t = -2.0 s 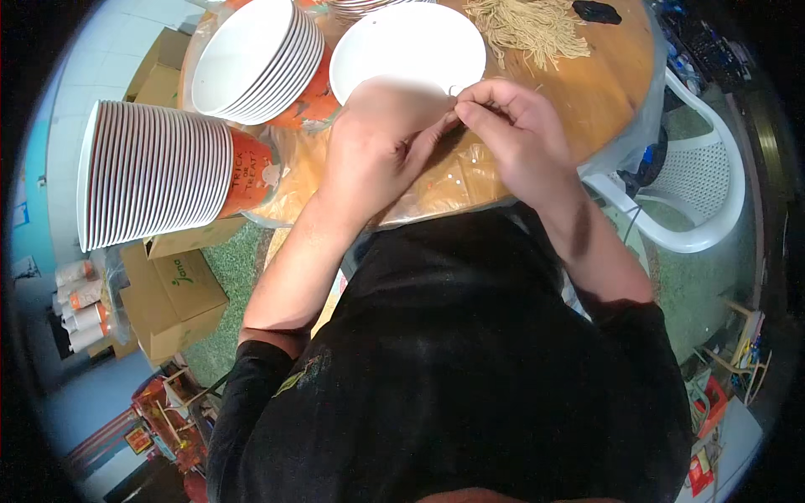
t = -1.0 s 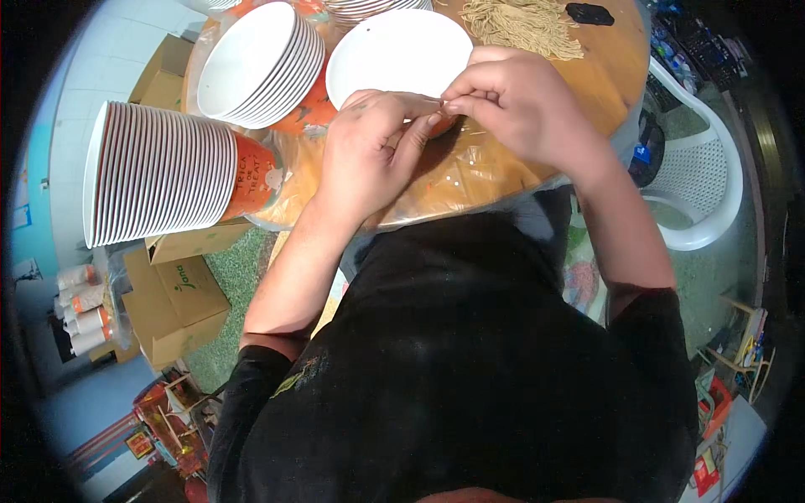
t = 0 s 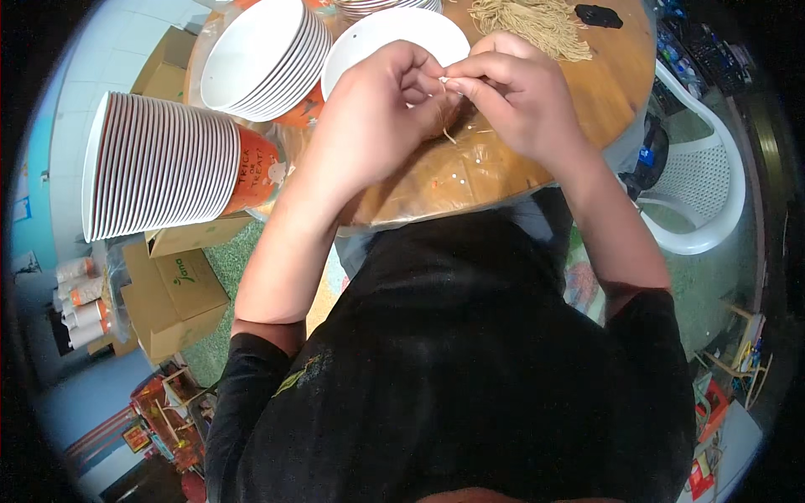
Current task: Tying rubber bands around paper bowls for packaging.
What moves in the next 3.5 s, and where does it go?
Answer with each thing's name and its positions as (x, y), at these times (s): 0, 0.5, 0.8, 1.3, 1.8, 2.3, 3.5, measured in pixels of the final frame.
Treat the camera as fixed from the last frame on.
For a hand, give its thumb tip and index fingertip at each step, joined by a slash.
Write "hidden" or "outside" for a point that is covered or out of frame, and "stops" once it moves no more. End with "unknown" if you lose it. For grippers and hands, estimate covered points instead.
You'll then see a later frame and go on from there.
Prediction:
orange paper bucket with white inside: (392, 38) (398, 36) (397, 38) (397, 34) (401, 36) (396, 44) (409, 34)
tan string: (445, 83) (455, 78) (456, 82) (456, 87) (450, 103) stops
left hand: (451, 98)/(442, 83) (445, 88)/(442, 80) (441, 94)/(443, 79) (434, 81)/(444, 62) (440, 110)/(451, 79) (440, 101)/(441, 97) (435, 81)/(439, 73)
right hand: (462, 80)/(455, 71) (452, 130)/(451, 119) (446, 128)/(448, 120) (448, 107)/(451, 109) (455, 108)/(455, 108) (458, 107)/(459, 89) (466, 95)/(458, 89)

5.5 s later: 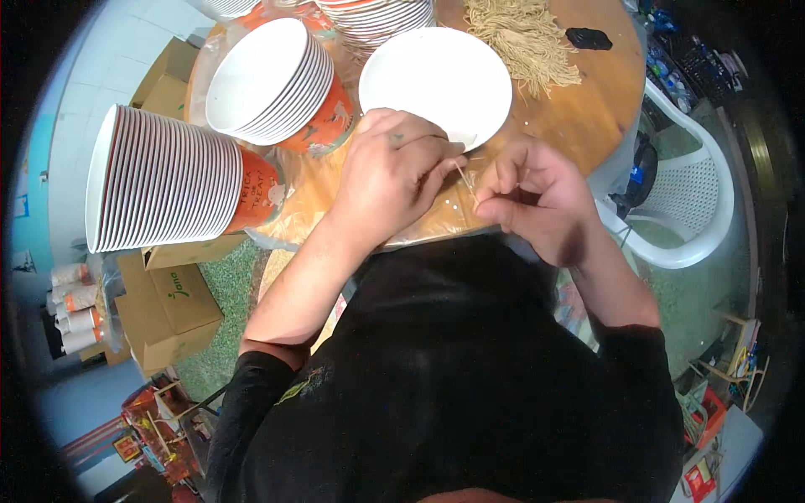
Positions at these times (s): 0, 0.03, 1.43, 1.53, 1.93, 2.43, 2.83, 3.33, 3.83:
orange paper bucket with white inside: (435, 86) (438, 86) (422, 87) (420, 84) (421, 96) (421, 96) (421, 96) (423, 82) (420, 82)
tan string: (467, 180) (466, 182) (499, 91) (506, 96) (498, 116) (458, 151) (460, 155) (490, 109) (482, 120)
left hand: (457, 163)/(451, 154) (454, 164)/(449, 156) (456, 176)/(449, 125) (459, 180)/(451, 128) (475, 196)/(474, 166) (453, 213)/(455, 189) (440, 209)/(432, 197) (436, 146)/(441, 124) (453, 155)/(455, 136)
right hand: (482, 212)/(494, 187) (484, 212)/(496, 186) (553, 103)/(540, 102) (551, 110)/(534, 106) (533, 130)/(513, 130) (462, 212)/(455, 176) (458, 207)/(456, 192) (499, 138)/(504, 140) (471, 163)/(480, 161)

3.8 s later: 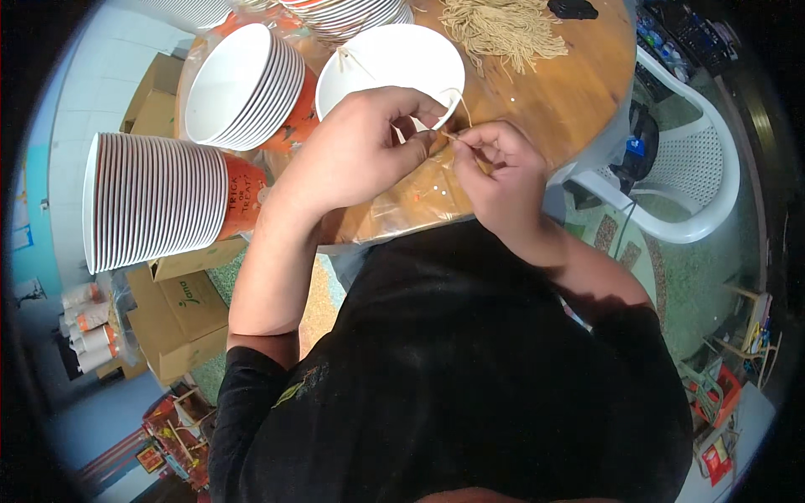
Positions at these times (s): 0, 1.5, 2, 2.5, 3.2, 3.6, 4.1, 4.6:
orange paper bucket with white inside: (390, 69) (394, 69) (397, 69) (389, 64) (396, 67) (403, 62) (404, 72) (409, 65)
tan string: (462, 101) (456, 103) (457, 103) (443, 114) (446, 114) (451, 116) (464, 116) (464, 123)
left hand: (432, 141)/(434, 120) (427, 119)/(433, 113) (427, 124)/(425, 126) (425, 117)/(426, 107) (436, 117)/(427, 109) (449, 124)/(440, 99) (457, 138)/(451, 127) (447, 138)/(447, 125)
right hand: (455, 146)/(464, 144) (442, 143)/(450, 143) (437, 141)/(445, 142) (475, 89)/(464, 86) (455, 120)/(458, 102) (455, 120)/(469, 118) (473, 123)/(504, 129) (477, 128)/(500, 125)

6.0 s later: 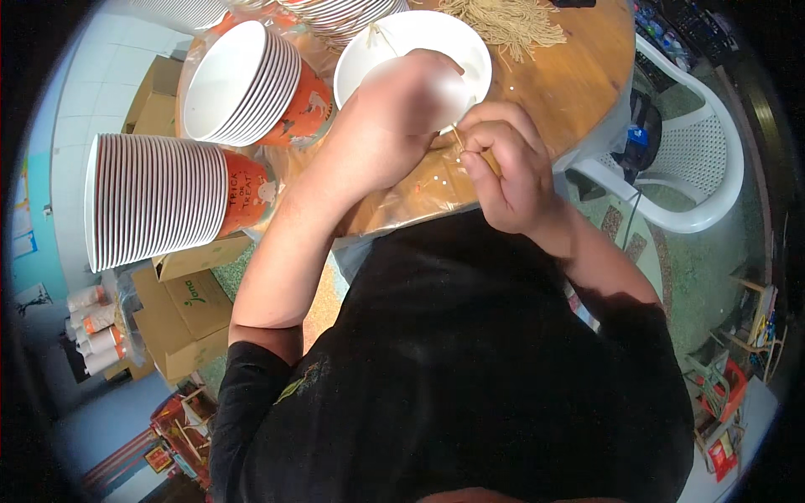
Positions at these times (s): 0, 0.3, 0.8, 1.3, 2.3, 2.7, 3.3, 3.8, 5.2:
orange paper bucket with white inside: (413, 48) (413, 45) (414, 53) (411, 55) (422, 49) (398, 42) (396, 50) (400, 51) (391, 62)
tan string: (458, 136) (440, 133) (441, 111) (461, 104) (445, 96) (445, 105) (467, 97) (468, 105) (465, 121)
left hand: (443, 103)/(455, 73) (438, 105)/(449, 74) (438, 89)/(440, 59) (446, 114)/(462, 93) (431, 101)/(444, 74) (441, 89)/(454, 70) (453, 122)/(476, 82) (462, 120)/(482, 83) (463, 108)/(468, 113)
right hand: (468, 146)/(477, 142) (461, 150)/(466, 147) (469, 142)/(469, 138) (469, 107)/(493, 92) (467, 92)/(459, 95) (449, 113)/(441, 111) (481, 111)/(468, 109) (483, 124)/(483, 115) (470, 123)/(471, 115)

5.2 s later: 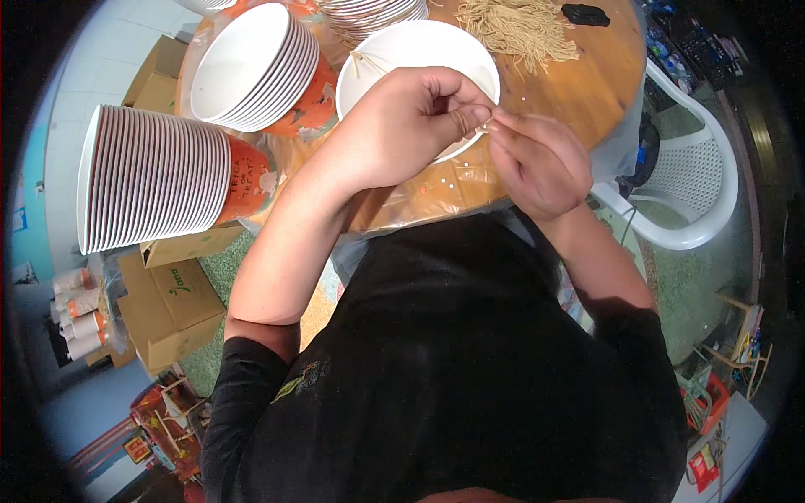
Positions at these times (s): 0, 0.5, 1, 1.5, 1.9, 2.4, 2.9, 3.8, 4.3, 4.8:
orange paper bucket with white inside: (418, 60) (409, 60) (420, 72) (476, 82) outside outside outside outside stops
tan string: (484, 127) (477, 127) (487, 127) (388, 105) (368, 52) hidden hidden hidden hidden hidden
left hand: (484, 114)/(487, 119) (468, 99)/(461, 104) (474, 152)/(465, 120) (428, 103)/(403, 94) (391, 74)/(367, 64) (423, 118)/(405, 77) (419, 152)/(408, 125) (404, 144)/(395, 124) (311, 112)/(265, 90) (296, 110)/(261, 103)
right hand: (488, 129)/(493, 121) (494, 144)/(504, 141) (510, 124)/(518, 114) (517, 180)/(545, 59) (520, 61)/outside unknown

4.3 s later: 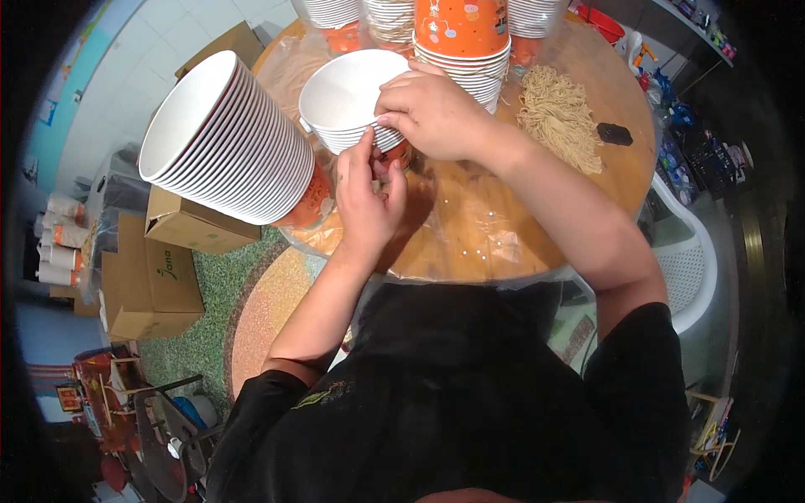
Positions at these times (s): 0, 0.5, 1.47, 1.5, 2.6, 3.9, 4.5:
orange paper bucket with white inside: (352, 91) (353, 92) (475, 175) (471, 172) (478, 149) stops
tan string: hidden hidden hidden hidden (509, 220) (475, 243) (489, 240)
left hand: (396, 161)/(372, 127) (384, 155)/(362, 136) (478, 253)/(492, 226) (474, 247)/(490, 227) (488, 260)/(497, 246) (464, 232)/(474, 214) (485, 238)/(478, 234)
right hand: (387, 122)/(388, 115) (369, 126)/(363, 122) (494, 243)/(504, 234) (494, 241)/(505, 230) (506, 242)/(501, 248) (480, 250)/(487, 249) (493, 244)/(500, 244)

